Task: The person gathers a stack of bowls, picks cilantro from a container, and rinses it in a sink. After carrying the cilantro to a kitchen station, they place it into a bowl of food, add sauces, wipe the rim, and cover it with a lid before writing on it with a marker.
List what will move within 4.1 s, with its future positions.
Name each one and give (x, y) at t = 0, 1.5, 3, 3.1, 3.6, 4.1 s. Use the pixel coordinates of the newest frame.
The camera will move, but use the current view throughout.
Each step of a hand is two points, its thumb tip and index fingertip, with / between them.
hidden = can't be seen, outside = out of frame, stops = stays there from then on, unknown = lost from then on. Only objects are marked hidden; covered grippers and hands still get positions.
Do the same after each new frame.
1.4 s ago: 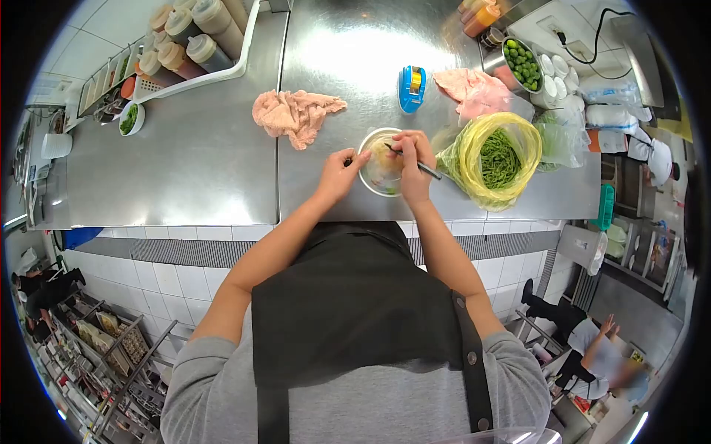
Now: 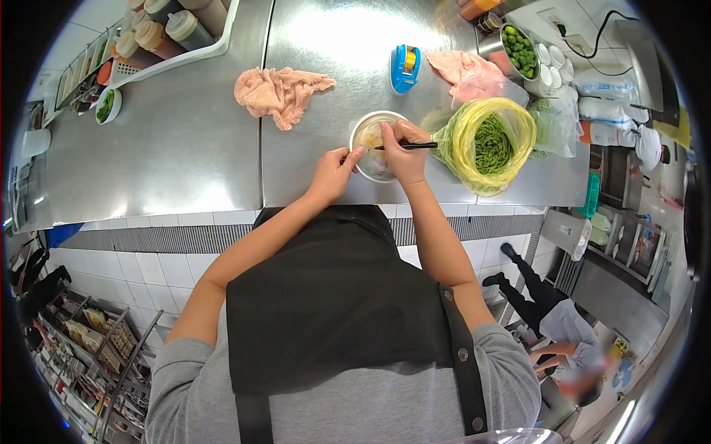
black marker pen: (408, 145) (410, 146) (431, 140) (427, 140) (428, 140) (457, 139)
left hand: (362, 149)/(355, 169) (361, 149)/(355, 169) (361, 149)/(357, 169) (361, 149)/(356, 168) (358, 154)/(352, 177) (371, 145)/(375, 129)
right hand: (382, 125)/(398, 144) (390, 124)/(404, 143) (409, 117)/(422, 138) (408, 117)/(421, 138) (408, 118)/(421, 140) (444, 104)/(446, 137)

